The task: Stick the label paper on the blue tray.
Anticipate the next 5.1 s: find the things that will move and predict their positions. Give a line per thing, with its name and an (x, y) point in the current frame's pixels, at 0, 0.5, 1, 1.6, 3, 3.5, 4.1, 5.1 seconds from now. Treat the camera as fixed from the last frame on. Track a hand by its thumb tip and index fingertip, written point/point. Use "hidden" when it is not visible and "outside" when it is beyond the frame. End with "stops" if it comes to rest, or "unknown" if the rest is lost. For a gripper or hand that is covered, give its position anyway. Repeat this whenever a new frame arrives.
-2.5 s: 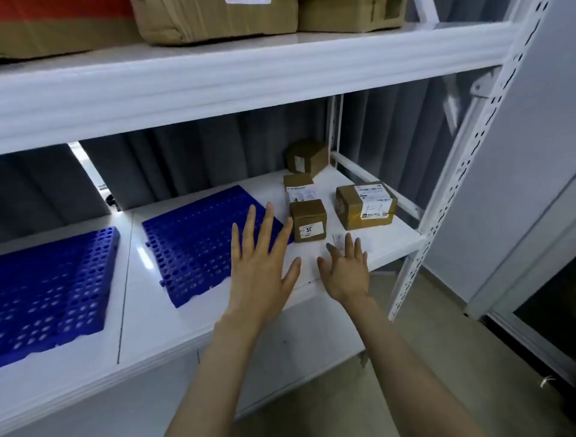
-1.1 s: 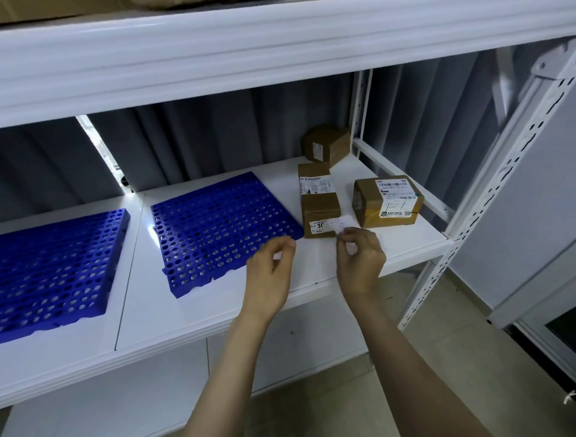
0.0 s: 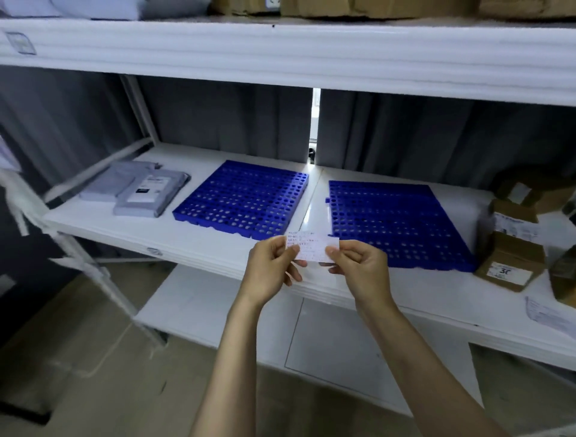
white paper label: (311, 247) (224, 219) (222, 207) (222, 215) (219, 219) stops
blue perforated tray: (394, 223) (394, 223) (394, 223) (394, 223) (394, 223) (386, 220) (369, 220) (377, 223)
left hand: (295, 246)/(305, 246) (207, 215)/(215, 219) (210, 202)/(208, 210) (211, 214)/(207, 209) (205, 220)/(209, 213) (269, 225)/(278, 216) (312, 241)/(318, 229) (297, 246)/(303, 225)
right hand: (328, 246)/(327, 244) (239, 217)/(238, 219) (233, 207)/(235, 215) (235, 215)/(239, 218) (226, 224)/(236, 217) (321, 238)/(341, 233) (328, 234)/(330, 223) (334, 245)/(342, 233)

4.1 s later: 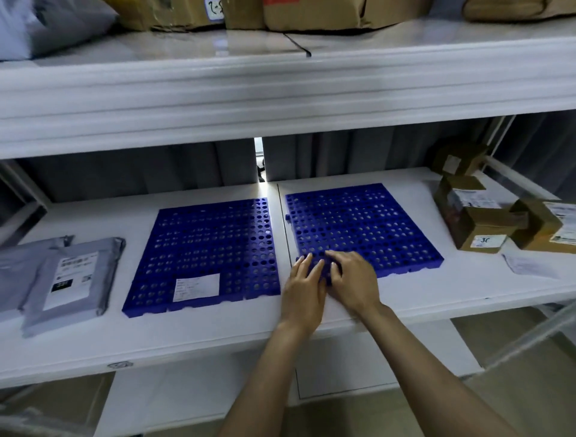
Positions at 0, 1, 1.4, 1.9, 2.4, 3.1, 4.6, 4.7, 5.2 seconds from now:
white paper label: (531, 267) (531, 267) (531, 267) (531, 267) (531, 267) hidden (368, 256) stops
left hand: (322, 275)/(320, 258) (302, 284)/(301, 259) (280, 283)/(276, 255) (299, 285)/(300, 255) (411, 283)/(417, 259) (444, 279)/(447, 266) (365, 257)/(356, 255) (364, 257)/(354, 254) (371, 272)/(365, 260)
right hand: (334, 261)/(329, 247) (341, 269)/(342, 252) (319, 279)/(319, 265) (322, 276)/(323, 258) (471, 272)/(484, 257) (516, 273)/(510, 275) (390, 251)/(389, 240) (389, 251)/(388, 241) (382, 266)/(382, 254)

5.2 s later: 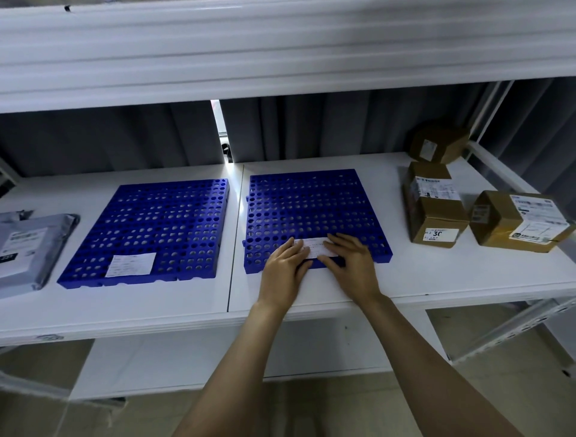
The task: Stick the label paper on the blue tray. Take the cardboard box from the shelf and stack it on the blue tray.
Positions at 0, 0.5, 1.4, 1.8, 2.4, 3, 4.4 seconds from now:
long narrow cardboard box: (435, 203) (435, 203) (435, 203) (435, 203) (435, 203) (435, 194) (439, 226)
left hand: (310, 262)/(307, 248) (309, 260)/(306, 250) (313, 276)/(316, 258) (310, 276)/(315, 258) (334, 261)/(332, 241) (398, 244)/(402, 221) (445, 247)/(426, 243)
right hand: (322, 256)/(326, 243) (326, 257)/(325, 244) (329, 259)/(328, 249) (329, 262)/(329, 250) (349, 249)/(352, 232) (419, 221)/(470, 204) (480, 262)/(501, 247)

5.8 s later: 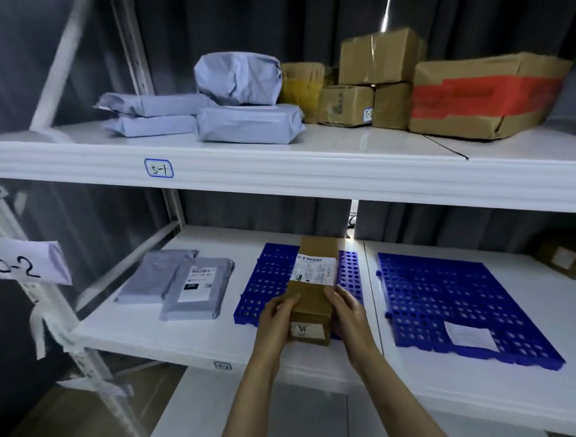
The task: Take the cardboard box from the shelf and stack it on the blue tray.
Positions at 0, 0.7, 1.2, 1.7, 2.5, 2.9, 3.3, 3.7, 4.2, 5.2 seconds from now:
long narrow cardboard box: (313, 285) (400, 274) (406, 268) (405, 267) (403, 268) (410, 264) stops
small cardboard box with yellow tape: outside outside outside outside outside outside outside outside outside (504, 311)
left hand: (298, 293)/(297, 292) (395, 286)/(389, 283) (414, 273)/(398, 272) (412, 272)/(395, 271) (404, 272)/(399, 283) (427, 272)/(400, 263) (544, 297)/(511, 272) outside outside (519, 325)/(487, 301)
right hand: (325, 288)/(324, 280) (413, 284)/(414, 283) (433, 275)/(423, 278) (430, 270)/(419, 276) (429, 276)/(417, 281) (449, 278)/(440, 278) outside outside outside (544, 346)/outside

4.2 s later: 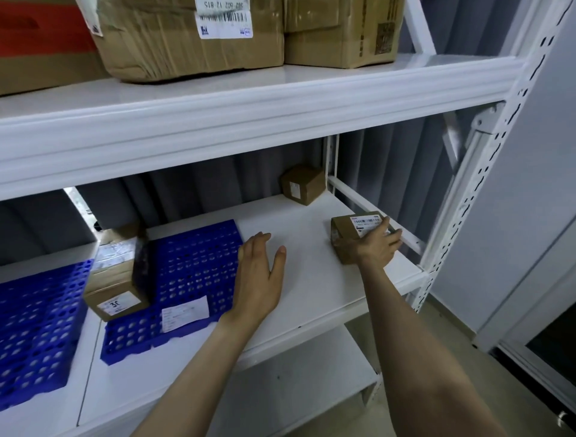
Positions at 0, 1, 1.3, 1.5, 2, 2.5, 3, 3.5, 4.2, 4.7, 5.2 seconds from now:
small cardboard box with yellow tape: (359, 236) (213, 274) (166, 297) (153, 305) (150, 314) (141, 317) (138, 314) (132, 316) (129, 325) stops
large cardboard box with red tape: (47, 45) (47, 45) (47, 45) (47, 45) (47, 45) (47, 45) (47, 45) (47, 45) (47, 45) (47, 45) (15, 36)
left hand: (278, 246)/(268, 230) (175, 302)/(157, 285) (103, 323)/(102, 314) (81, 328)/(86, 319) (102, 355)/(76, 318) (105, 347)/(72, 316) (113, 340)/(82, 310) (114, 339)/(69, 315) (104, 359)/(70, 312) outside outside
right hand: (338, 234)/(388, 218) (179, 321)/(233, 264) (165, 304)/(184, 280) (157, 307)/(167, 286) (151, 323)/(161, 282) (140, 327)/(158, 282) (146, 321)/(160, 278) (149, 325)/(166, 280) (107, 355)/(117, 296) outside outside

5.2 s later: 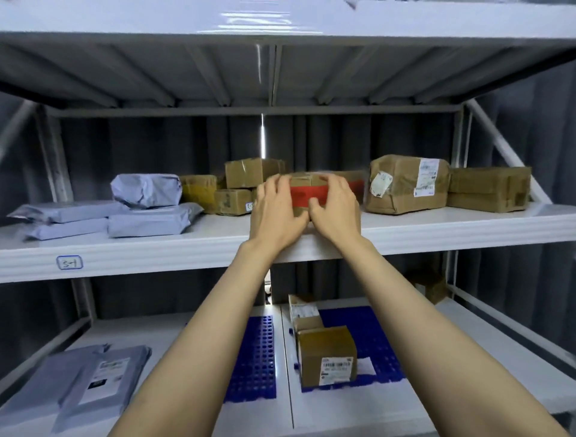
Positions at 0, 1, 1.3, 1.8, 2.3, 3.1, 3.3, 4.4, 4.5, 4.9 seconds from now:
large cardboard box with red tape: (315, 191) (308, 180) (290, 175) (349, 265) (442, 375) (384, 315) (368, 314) (364, 320) stops
left hand: (304, 206)/(288, 175) (323, 188)/(261, 159) (319, 231)/(229, 187) (302, 335)/(295, 301) (416, 428)/(399, 384) (375, 316)/(371, 321) (366, 315)/(363, 322) (358, 321)/(361, 326) (362, 320)/(357, 320) (385, 320)/(366, 314)
right hand: (314, 197)/(319, 176) (319, 165)/(328, 170) (304, 184)/(332, 181) (390, 346)/(392, 301) outside/(469, 414) (413, 317)/(402, 317) (399, 312)/(389, 315) (398, 320)/(393, 317) stops

